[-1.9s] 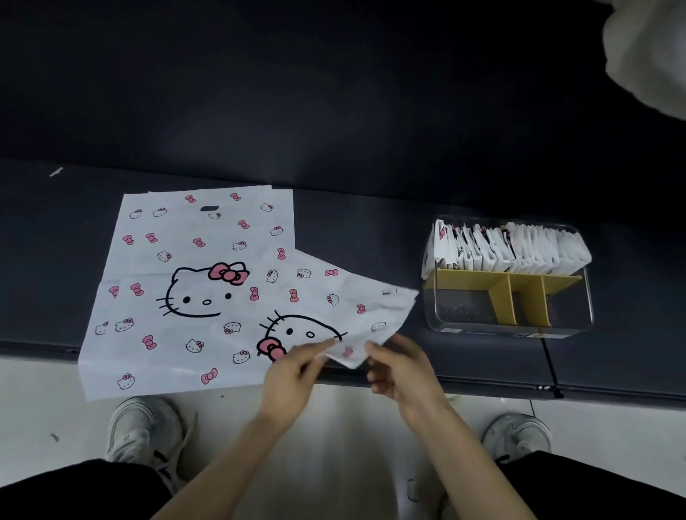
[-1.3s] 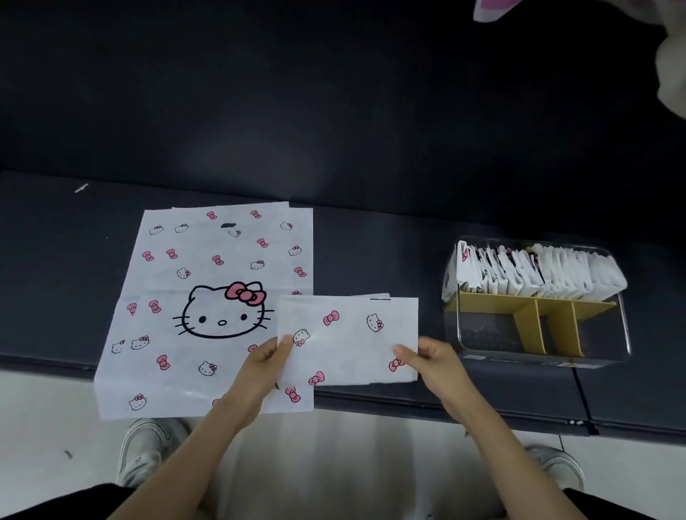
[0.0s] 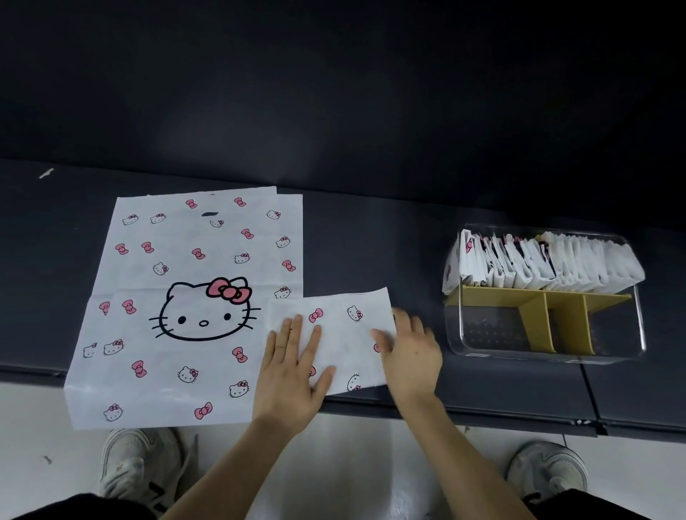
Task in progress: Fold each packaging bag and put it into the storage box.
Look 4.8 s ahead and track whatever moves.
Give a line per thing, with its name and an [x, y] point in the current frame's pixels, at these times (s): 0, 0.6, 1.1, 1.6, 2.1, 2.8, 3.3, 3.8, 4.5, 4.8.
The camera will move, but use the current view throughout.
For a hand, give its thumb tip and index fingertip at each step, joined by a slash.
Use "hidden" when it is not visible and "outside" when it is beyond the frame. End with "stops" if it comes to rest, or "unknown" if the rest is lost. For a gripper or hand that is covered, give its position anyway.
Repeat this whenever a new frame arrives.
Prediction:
white Hello Kitty plastic bag: [332, 341] [342, 344] [353, 362] [345, 342] [354, 352] [343, 348] [351, 348] [350, 349] [362, 371] [362, 360]
left hand: [331, 360]/[315, 327] [331, 363]/[320, 329] [337, 372]/[338, 339] [333, 363]/[338, 372] [317, 350]/[323, 336] [328, 332]/[319, 311] [336, 340]/[322, 321] [335, 341]/[322, 322] [351, 420]/[369, 388] [353, 359]/[340, 388]
right hand: [377, 327]/[395, 323] [371, 322]/[383, 292] [400, 365]/[401, 358] [400, 346]/[401, 340] [380, 337]/[384, 346] [365, 317]/[383, 338] [370, 318]/[392, 322] [370, 326]/[372, 306] [387, 393]/[386, 388] [392, 338]/[389, 351]

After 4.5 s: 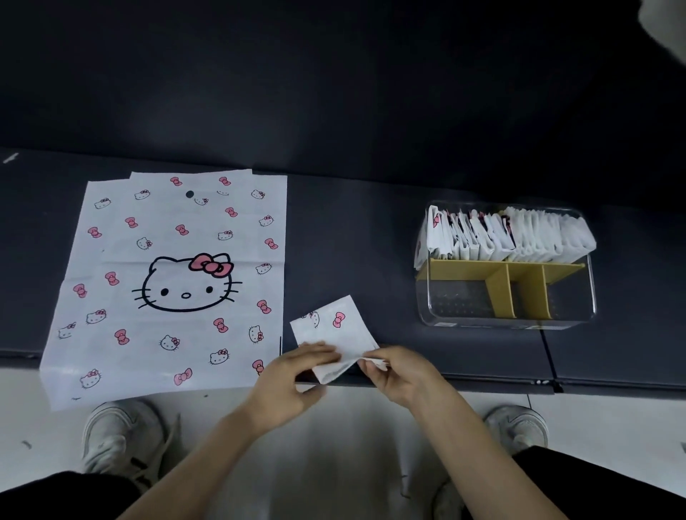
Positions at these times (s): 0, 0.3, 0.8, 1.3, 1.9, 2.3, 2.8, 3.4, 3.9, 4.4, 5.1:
white Hello Kitty plastic bag: [336, 341] [336, 330] [336, 339] [335, 340] [346, 334] [393, 298] [617, 275] [536, 214] [507, 224] [491, 231] hidden
left hand: [326, 386]/[343, 357] [326, 329]/[315, 359] [306, 315]/[310, 333] [319, 337]/[303, 342] [332, 310]/[334, 317] [353, 257]/[359, 281] [532, 232]/[524, 219] [490, 244]/[469, 233] [490, 239]/[462, 223] [484, 243]/[462, 224] [272, 266]/[282, 265]
right hand: [360, 360]/[358, 355] [362, 308]/[360, 321] [348, 321]/[357, 343] [349, 324]/[362, 346] [358, 323]/[367, 330] [422, 299]/[415, 299] [640, 289]/[637, 292] [554, 220]/[568, 238] [521, 231]/[544, 238] [504, 226]/[514, 234] [362, 283]/[364, 287]

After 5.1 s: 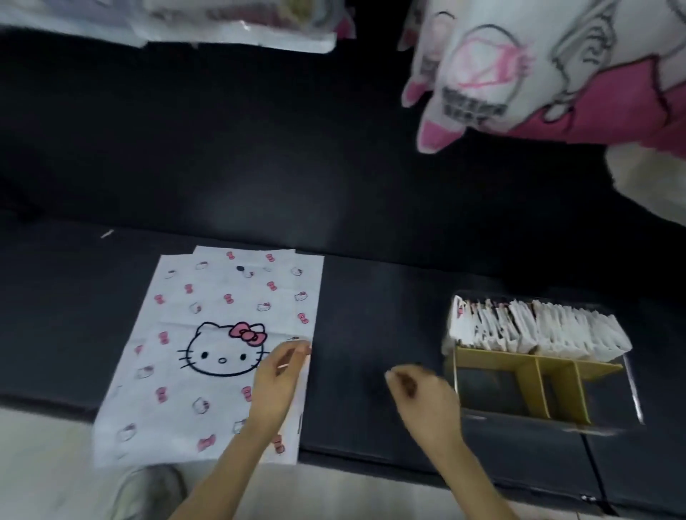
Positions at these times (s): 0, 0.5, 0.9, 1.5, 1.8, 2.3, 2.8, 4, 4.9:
white Hello Kitty plastic bag: [220, 348] [252, 352] [329, 371] [348, 385] [332, 391] [335, 391] [332, 393] [325, 385] [338, 411]
left hand: [305, 345]/[314, 345] [181, 393]/[189, 386] [246, 418]/[255, 412] [261, 391]/[260, 374] [247, 398]/[239, 372] [247, 405]/[236, 382] [311, 428]/[295, 394] [312, 422]/[310, 432] [268, 397]/[264, 421]
right hand: [387, 368]/[389, 371] [261, 426]/[270, 419] [352, 411]/[364, 423] [425, 358]/[404, 371] [404, 416]/[415, 433] [416, 428]/[425, 434] [398, 426]/[405, 397] [349, 457]/[348, 441] [388, 408]/[389, 421]

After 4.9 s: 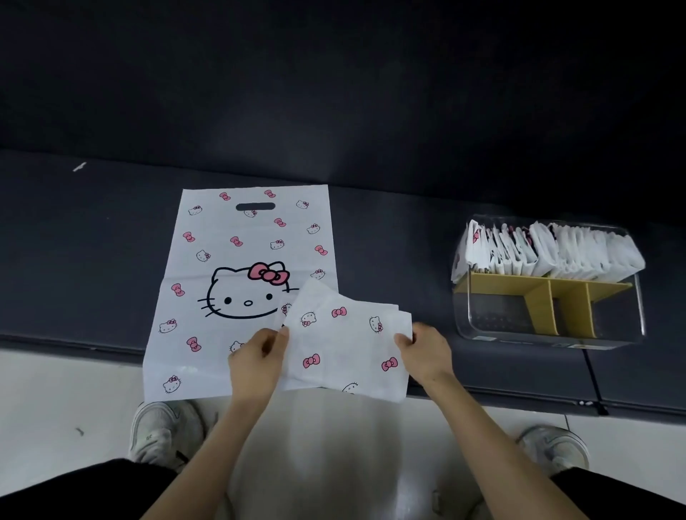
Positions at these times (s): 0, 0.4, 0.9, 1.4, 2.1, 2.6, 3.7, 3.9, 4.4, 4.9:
white Hello Kitty plastic bag: [345, 343] [339, 345] [333, 328] [332, 338] [333, 346] [331, 347] [353, 347] [365, 312] [359, 338] [370, 335]
left hand: [282, 327]/[279, 350] [275, 330]/[267, 360] [263, 326]/[260, 351] [263, 355]/[270, 327] [308, 333]/[291, 314] [314, 337]/[304, 316] [349, 346]/[344, 335] [336, 314]/[332, 316] [328, 322]/[322, 311] [333, 348]/[342, 341]
right hand: [401, 334]/[404, 345] [397, 327]/[401, 339] [382, 317]/[377, 316] [377, 316]/[375, 327] [387, 313]/[388, 324] [352, 336]/[355, 322] [370, 329]/[389, 352] [404, 297]/[403, 309] [380, 336]/[380, 332] [387, 337]/[387, 337]

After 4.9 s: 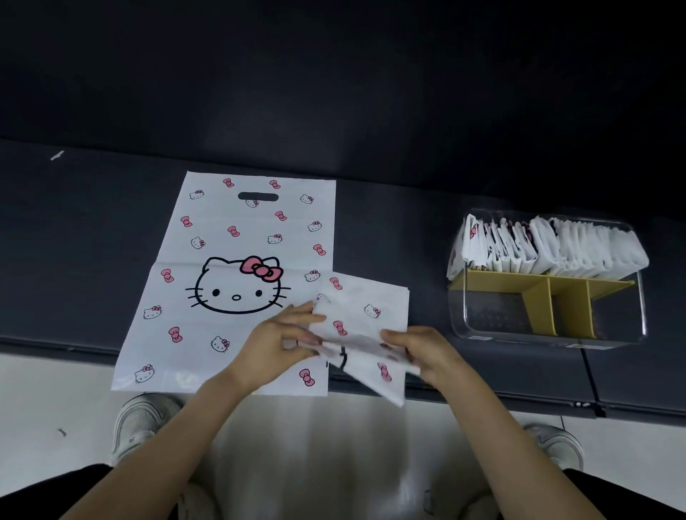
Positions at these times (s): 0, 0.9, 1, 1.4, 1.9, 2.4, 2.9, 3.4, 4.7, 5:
white Hello Kitty plastic bag: [361, 335] [366, 312] [365, 312] [363, 314] [369, 316] [369, 318] [368, 333] [368, 355] [373, 338] [376, 339]
left hand: [322, 349]/[331, 342] [316, 299]/[311, 317] [316, 300]/[311, 316] [308, 319]/[306, 300] [352, 310]/[342, 286] [350, 307]/[341, 287] [354, 318]/[351, 302] [350, 382]/[362, 372] [344, 314]/[338, 339] [346, 312]/[349, 332]
right hand: [379, 336]/[379, 336] [402, 305]/[411, 326] [402, 305]/[413, 324] [401, 307]/[413, 326] [406, 300]/[407, 303] [391, 310]/[392, 296] [394, 320]/[393, 319] [390, 371]/[384, 361] [393, 334]/[409, 355] [394, 340]/[410, 360]

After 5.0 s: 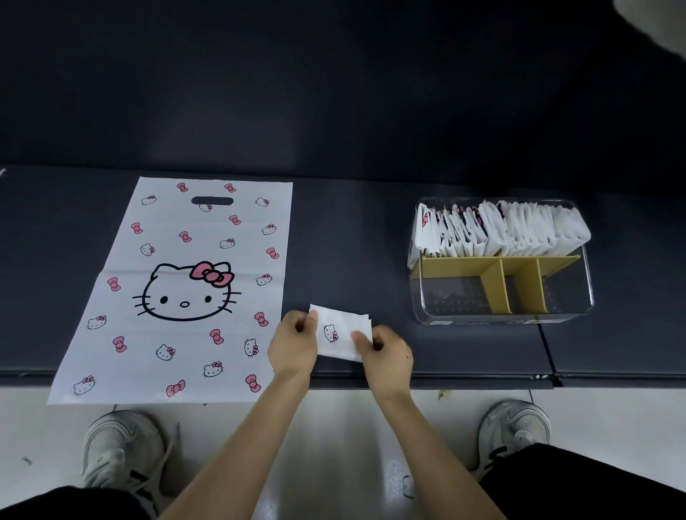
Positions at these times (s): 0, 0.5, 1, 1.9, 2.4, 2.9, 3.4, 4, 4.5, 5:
white Hello Kitty plastic bag: [340, 333] [404, 307] [595, 269] [499, 223] [469, 230] hidden hidden hidden hidden hidden
white Hello Kitty plastic bag: [185, 291] [185, 291] [185, 291] [185, 291] [185, 291] [185, 291] [213, 305] [283, 301] [288, 287] [292, 303]
left hand: [309, 310]/[312, 329] [368, 280]/[373, 296] [491, 263]/[492, 251] [453, 254]/[469, 235] [425, 266]/[466, 242] [275, 296]/[269, 291] [207, 381]/[222, 336] [196, 320]/[195, 315] [191, 284]/[185, 281] [203, 325]/[182, 277]
right hand: [359, 333]/[373, 351] [430, 304]/[424, 299] [636, 264]/[618, 274] [507, 201]/[508, 209] [483, 218]/[485, 234] [355, 271]/[359, 268] [269, 359]/[274, 362] [364, 292]/[353, 303] [361, 302]/[371, 310] [376, 327]/[355, 298]

